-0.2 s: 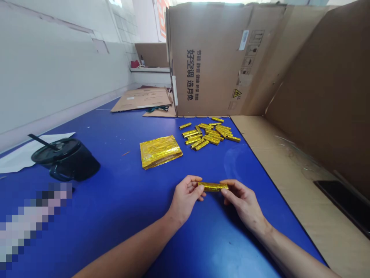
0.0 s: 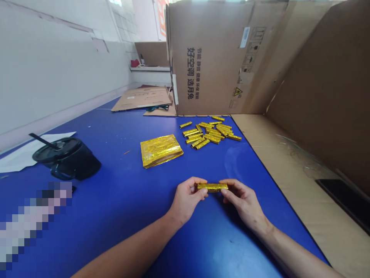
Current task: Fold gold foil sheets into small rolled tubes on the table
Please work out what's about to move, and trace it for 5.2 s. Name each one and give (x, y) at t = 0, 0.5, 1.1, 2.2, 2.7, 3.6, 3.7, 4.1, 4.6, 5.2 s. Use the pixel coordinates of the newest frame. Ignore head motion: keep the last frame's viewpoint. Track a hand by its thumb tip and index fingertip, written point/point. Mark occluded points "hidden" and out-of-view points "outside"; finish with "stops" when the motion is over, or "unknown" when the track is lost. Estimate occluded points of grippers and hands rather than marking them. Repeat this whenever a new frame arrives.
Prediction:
rolled gold foil tube: (212, 187) (209, 191) (208, 191) (226, 140) stops
gold foil sheet with tan paper backing: (161, 148) (161, 148) (161, 148) (161, 148) (161, 148) (158, 148) (160, 148) (166, 154) (223, 200) (219, 199)
left hand: (207, 189)/(206, 183) (208, 190)/(207, 186) (205, 187)/(204, 185) (205, 185)/(204, 184) (207, 191)/(209, 189) (206, 192)/(209, 193) (207, 194)/(209, 195) (210, 197)/(215, 200) (239, 247)/(240, 232) (232, 247)/(227, 206)
right hand: (221, 189)/(219, 182) (218, 191)/(214, 189) (219, 189)/(212, 186) (223, 183)/(218, 185) (222, 159)/(222, 163) (175, 155)/(174, 158) (175, 156)/(176, 158) (191, 151)/(188, 153) (224, 177)/(227, 182) (245, 227)/(227, 202)

